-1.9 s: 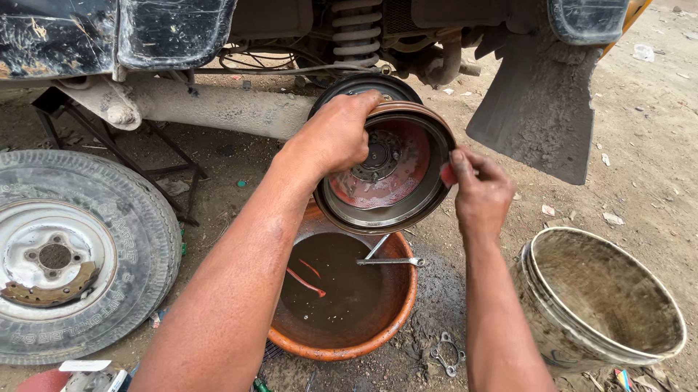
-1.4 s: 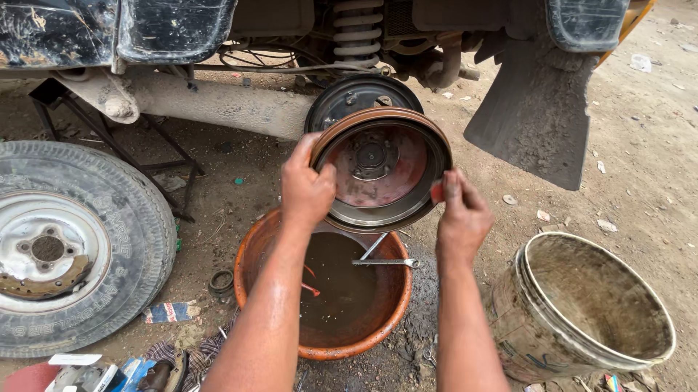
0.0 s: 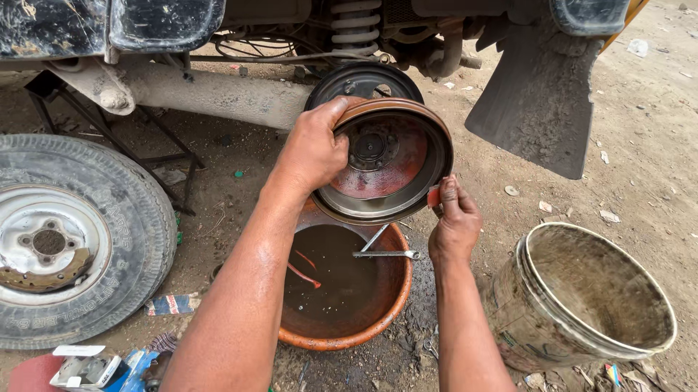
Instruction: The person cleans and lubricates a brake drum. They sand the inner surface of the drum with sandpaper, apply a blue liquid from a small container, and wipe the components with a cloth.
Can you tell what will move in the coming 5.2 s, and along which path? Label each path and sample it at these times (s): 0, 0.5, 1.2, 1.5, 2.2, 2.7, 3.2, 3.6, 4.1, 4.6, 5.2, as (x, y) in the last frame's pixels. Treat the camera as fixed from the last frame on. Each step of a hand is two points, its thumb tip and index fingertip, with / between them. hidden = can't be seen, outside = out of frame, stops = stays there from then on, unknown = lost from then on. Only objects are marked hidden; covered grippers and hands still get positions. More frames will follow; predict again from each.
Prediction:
brake drum: (381, 161) (376, 166) (381, 160) (375, 166) (375, 166) (375, 168) (368, 169) (376, 169) (376, 173) (381, 172) (379, 158)
small red sandpaper piece: (433, 197) (416, 137) (441, 164) (418, 136) (404, 126) (424, 209) (397, 136) (408, 138) (433, 208) (439, 181) (428, 130)
left hand: (343, 137)/(363, 97) (331, 155)/(338, 124) (337, 143)/(349, 107) (331, 146)/(347, 109) (349, 157)/(321, 109) (326, 151)/(330, 119) (325, 152)/(336, 118) (335, 153)/(334, 115) (344, 143)/(356, 107) (330, 161)/(333, 128) (377, 137)/(380, 94)
right hand: (452, 168)/(452, 162) (414, 129)/(417, 118) (442, 149)/(443, 143) (416, 130)/(421, 121) (403, 115)/(403, 105) (442, 181)/(441, 177) (399, 123)/(397, 118) (405, 120)/(406, 112) (445, 176)/(445, 171) (441, 160)/(443, 154) (431, 115)/(433, 101)

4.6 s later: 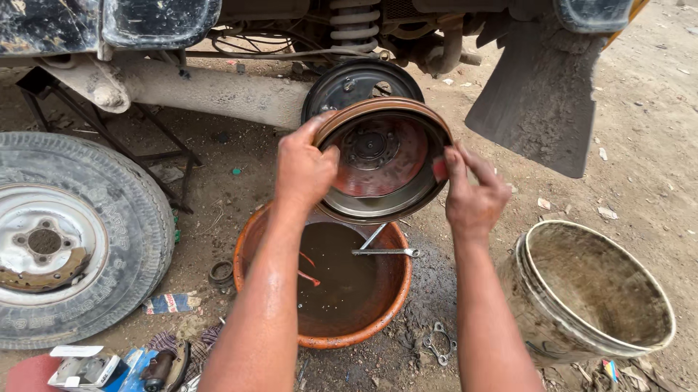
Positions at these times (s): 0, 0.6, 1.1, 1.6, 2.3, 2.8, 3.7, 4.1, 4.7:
brake drum: (381, 160) (379, 146) (372, 155) (372, 159) (377, 154) (373, 152) (373, 157) (369, 154) (374, 154)
small red sandpaper piece: (440, 169) (434, 115) (436, 141) (433, 185) (434, 131) (435, 166) (449, 112) (416, 87) (429, 94)
left hand: (329, 149)/(332, 116) (377, 123)/(380, 79) (356, 121)/(382, 93) (352, 124)/(378, 89) (354, 123)/(378, 91) (353, 121)/(375, 86) stops
right hand: (442, 147)/(444, 141) (432, 100)/(434, 87) (434, 132)/(433, 126) (441, 160)/(443, 153) (432, 120)/(434, 113) (440, 150)/(441, 145) (436, 122)/(444, 98) (415, 99)/(420, 85) (426, 109)/(419, 99)

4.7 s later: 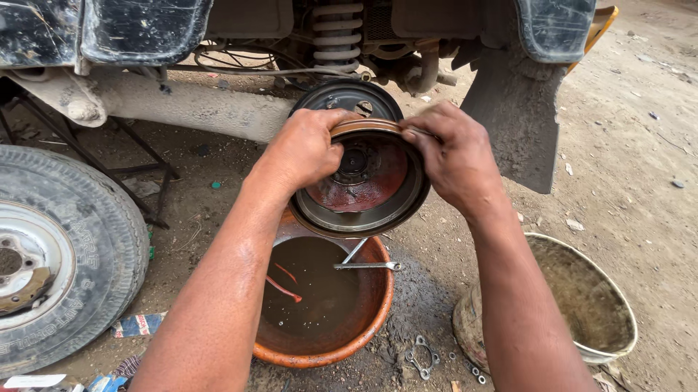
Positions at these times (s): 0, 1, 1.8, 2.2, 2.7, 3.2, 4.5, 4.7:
small red sandpaper piece: (410, 128) (345, 301) stops
small blue plastic container: hidden hidden hidden hidden (580, 201) (460, 152) (508, 136) (469, 123)
left hand: (335, 151)/(355, 118) (353, 150)/(372, 123) (363, 144)/(345, 125) (359, 143)/(356, 120) (361, 134)/(366, 120) (347, 134)/(352, 124) (337, 161)/(319, 158) (415, 151)/(418, 124)
right hand: (407, 139)/(401, 129) (463, 280)/(479, 285) (517, 272)/(522, 260) (529, 286)/(536, 265) (565, 191)/(589, 162) (454, 153)/(467, 95) (485, 150)/(494, 75) (458, 144)/(455, 65)

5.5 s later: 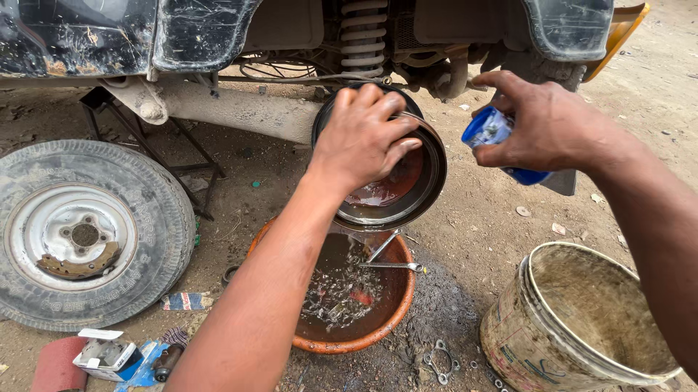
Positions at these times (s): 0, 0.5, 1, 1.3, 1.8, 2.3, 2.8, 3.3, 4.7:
small blue plastic container: (505, 146) (498, 166) (485, 147) (486, 165) (513, 169) (482, 149) (422, 260) (456, 279) (417, 306)
left hand: (412, 146)/(408, 121) (433, 189)/(453, 134) (426, 192)/(415, 190) (403, 210)/(404, 196) (393, 240)/(403, 200) (401, 233)/(404, 188) (366, 184)/(371, 173) (348, 142)/(379, 105) (342, 151)/(373, 99)
right hand: (482, 156)/(485, 78) (480, 168)/(486, 100) (469, 166)/(462, 92) (475, 177)/(474, 103) (484, 181)/(481, 103) (471, 155)/(482, 98) (419, 268)/(415, 236) (449, 291)/(471, 272) (428, 172)/(430, 161)

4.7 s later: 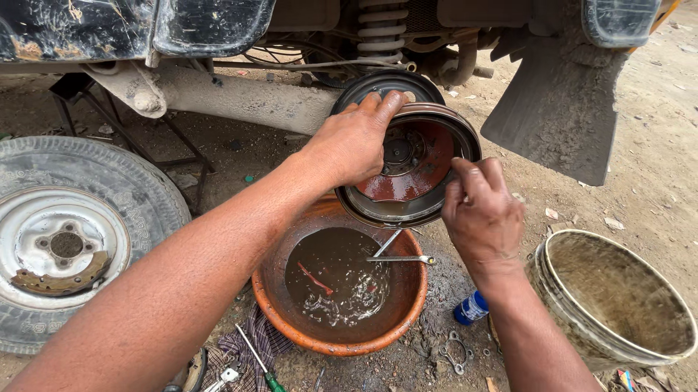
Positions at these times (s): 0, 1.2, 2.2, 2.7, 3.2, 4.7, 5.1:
small flat metal scraper: (516, 197) hidden hidden (373, 193) hidden hidden hidden
left hand: (367, 150)/(401, 94) (371, 145)/(390, 96) (385, 131)/(385, 109) (378, 132)/(381, 107) (378, 131)/(381, 112) (382, 134)/(389, 117) (366, 145)/(375, 124)
right hand: (464, 172)/(465, 160) (406, 213)/(396, 201) (373, 210)/(377, 204) (367, 192)/(371, 188) (375, 198)/(379, 196) (388, 201)/(392, 204) (398, 197)/(406, 203)

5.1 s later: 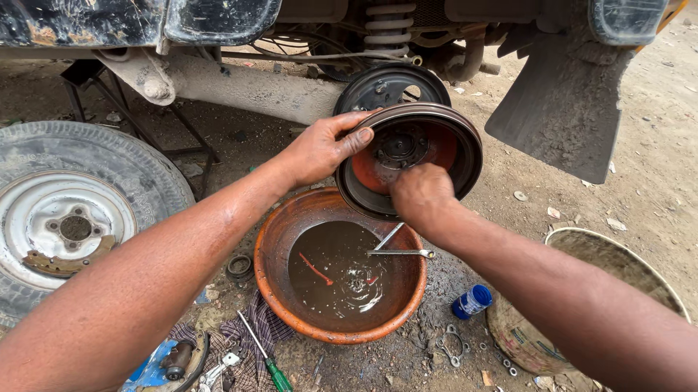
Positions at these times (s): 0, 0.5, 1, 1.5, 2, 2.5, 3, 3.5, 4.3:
small flat metal scraper: hidden hidden (378, 208) (380, 203) (382, 197) (383, 172) (377, 190) (378, 173) (372, 158)
left hand: (371, 137)/(380, 117) (366, 123)/(372, 109) (393, 125)/(403, 109) (392, 129)/(397, 111) (389, 129)/(393, 109) (386, 131)/(391, 111) (386, 130)/(390, 111) (385, 132)/(390, 114) (380, 137)/(386, 118)
right hand: (401, 191)/(410, 197) (408, 189)/(417, 198) (394, 189)/(402, 192) (394, 199)/(408, 199) (385, 204)/(388, 192) (381, 182)/(389, 182) (378, 186)/(385, 186) (376, 181)/(386, 189) (370, 166)/(376, 173)

